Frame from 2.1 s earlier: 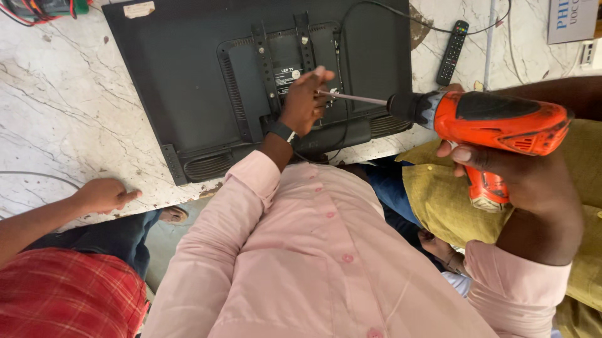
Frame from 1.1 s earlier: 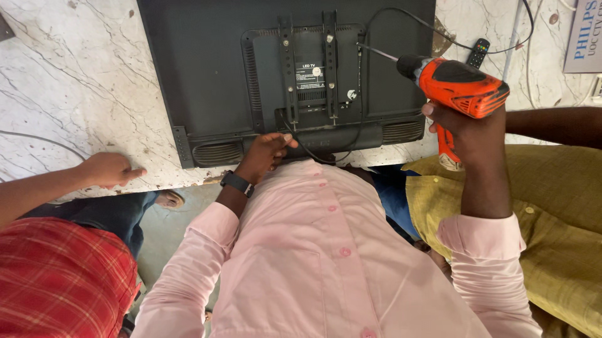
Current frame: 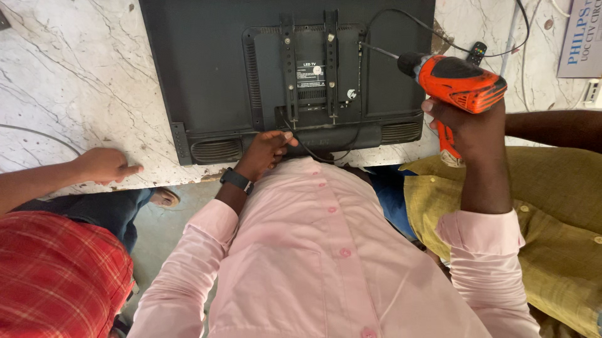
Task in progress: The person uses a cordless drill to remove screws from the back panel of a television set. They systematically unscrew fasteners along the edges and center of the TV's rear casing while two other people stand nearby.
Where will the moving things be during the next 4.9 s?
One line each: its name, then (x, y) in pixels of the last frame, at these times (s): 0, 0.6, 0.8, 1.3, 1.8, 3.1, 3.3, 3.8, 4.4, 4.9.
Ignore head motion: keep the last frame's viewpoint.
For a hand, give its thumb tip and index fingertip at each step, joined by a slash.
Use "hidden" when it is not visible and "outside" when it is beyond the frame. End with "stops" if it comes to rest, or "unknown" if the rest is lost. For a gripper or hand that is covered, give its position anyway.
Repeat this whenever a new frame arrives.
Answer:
orange and black cordless drill: (455, 84) (455, 81) (456, 80) (466, 81) (484, 167) (444, 185) (440, 186) (436, 186) (431, 194) (440, 195)
left hand: (289, 134)/(293, 146) (288, 133)/(293, 145) (287, 133)/(293, 146) (304, 128)/(308, 139) (303, 135)/(301, 150) (297, 131)/(289, 151) (297, 132)/(290, 151) (301, 132)/(293, 151) (294, 135)/(299, 144) (286, 142)/(292, 142)
right hand: (427, 105)/(438, 87) (427, 104)/(437, 85) (428, 103)/(439, 81) (438, 108)/(447, 80) (449, 177)/(455, 158) (421, 191)/(437, 171) (418, 196)/(434, 175) (412, 196)/(426, 179) (406, 204)/(419, 188) (418, 208)/(434, 186)

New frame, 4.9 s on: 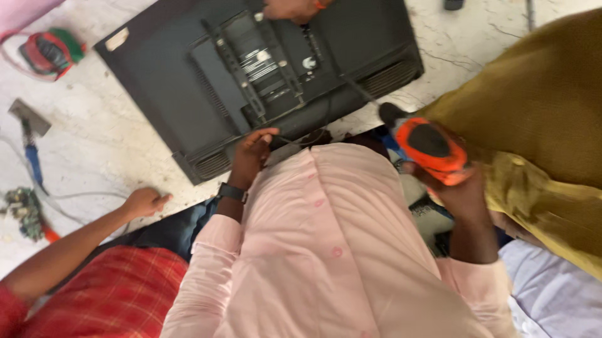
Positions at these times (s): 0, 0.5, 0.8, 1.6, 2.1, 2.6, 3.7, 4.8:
orange and black cordless drill: (429, 146) (402, 189) (365, 183) (304, 219) (261, 202) (228, 201) (208, 176) (213, 178)
left hand: (267, 137)/(276, 134) (239, 176)/(251, 173) (225, 168)/(244, 169) (246, 179)/(255, 174) (253, 196)/(260, 190) (258, 192)/(267, 189) (265, 191)/(273, 186) (261, 185)/(267, 180)
right hand: (406, 169)/(420, 137) (389, 209)/(388, 181) (365, 213)/(356, 184) (308, 241)/(298, 212) (266, 223)/(263, 198) (248, 211)/(222, 188) (232, 193)/(227, 180) (233, 195)/(222, 179)

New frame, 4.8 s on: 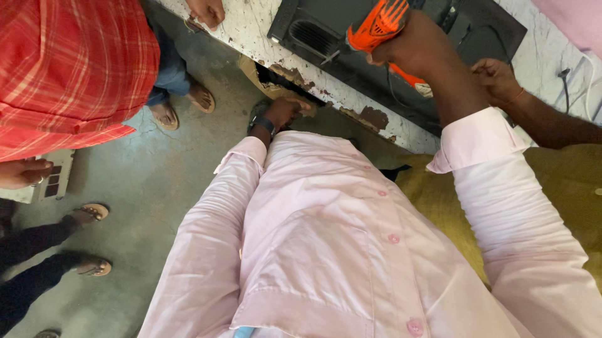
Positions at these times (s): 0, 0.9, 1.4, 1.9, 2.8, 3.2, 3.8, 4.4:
orange and black cordless drill: (381, 28) (377, 26) (376, 33) (377, 33) (429, 111) (417, 173) (417, 188) (418, 207)
left hand: (306, 103)/(313, 105) (302, 106)/(311, 106) (309, 92)/(317, 90) (312, 64)/(317, 62) (313, 71)/(320, 63) (319, 76)/(321, 63) (316, 71)/(319, 62) (344, 70)/(361, 82)
right hand: (371, 58)/(372, 40) (365, 52)/(364, 42) (364, 60)/(368, 52) (370, 62)/(368, 54) (404, 125)/(410, 100) (399, 187)/(403, 177) (399, 213)/(400, 202) (377, 156)/(379, 147)

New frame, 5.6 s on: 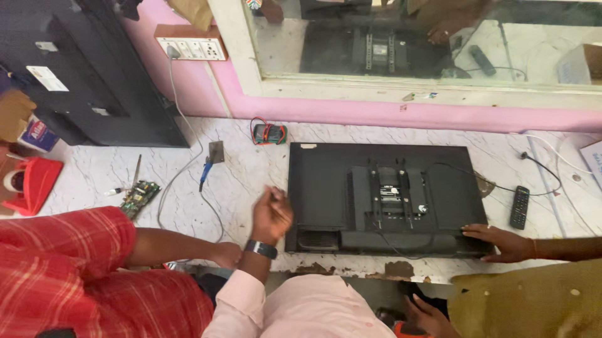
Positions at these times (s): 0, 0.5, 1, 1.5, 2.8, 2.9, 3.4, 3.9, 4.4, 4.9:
orange and black cordless drill: (404, 330) outside outside outside outside outside outside outside (358, 302) outside
handful of small dark screws: (276, 199) (257, 190) (268, 234) hidden hidden hidden hidden hidden hidden hidden
left hand: (266, 189)/(272, 196) (253, 176)/(259, 171) (268, 216)/(275, 221) (265, 251)/(273, 251) (272, 248)/(273, 258) (274, 248)/(275, 255) (272, 265)/(281, 262) (276, 281)/(285, 277) (275, 286)/(284, 281) (273, 303)/(284, 302)
right hand: (423, 272)/(403, 262) (337, 255)/(323, 259) (298, 244)/(294, 249) (257, 274)/(253, 278) (314, 288)/(306, 290) (335, 289)/(329, 296) outside outside (346, 334)/(351, 319) outside

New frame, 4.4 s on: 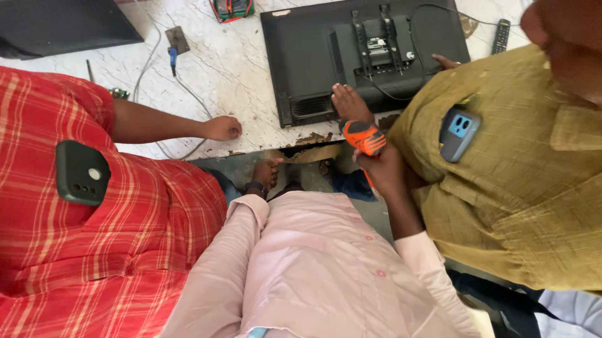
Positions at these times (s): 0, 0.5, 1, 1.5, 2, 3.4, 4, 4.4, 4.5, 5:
orange and black cordless drill: (363, 138) (331, 206) (339, 214) (340, 216) (341, 196) (340, 196) (334, 196) hidden hidden hidden
left hand: (280, 157)/(287, 152) (281, 173)/(291, 170) (279, 139)/(283, 152) (277, 121)/(275, 109) (290, 111)/(287, 108) (271, 107)/(278, 107) (271, 109)/(276, 110) stops
right hand: (356, 166)/(358, 155) (337, 222)/(337, 199) (323, 145)/(319, 136) (311, 65)/(306, 64) (313, 61)/(311, 62) (343, 105)/(337, 82) (334, 101)/(336, 75) (339, 105)/(342, 76) stops

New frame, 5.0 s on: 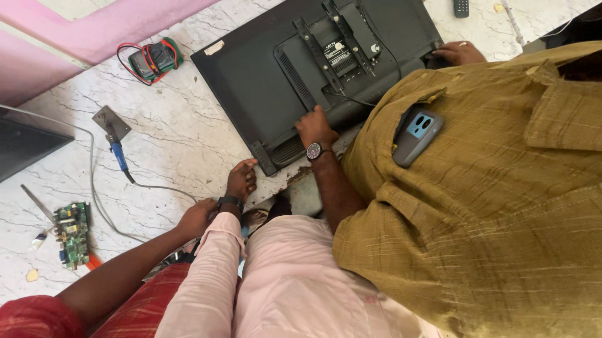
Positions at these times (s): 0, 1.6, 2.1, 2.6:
orange and black cordless drill: hidden (286, 245) (242, 237) (210, 206)
left hand: (252, 160)/(258, 159) (236, 206)/(261, 226) (233, 198)/(235, 197) (197, 169)/(195, 184)
right hand: (320, 138)/(313, 105) (243, 162)/(231, 151) (274, 145)/(240, 143) (210, 198)/(190, 175)

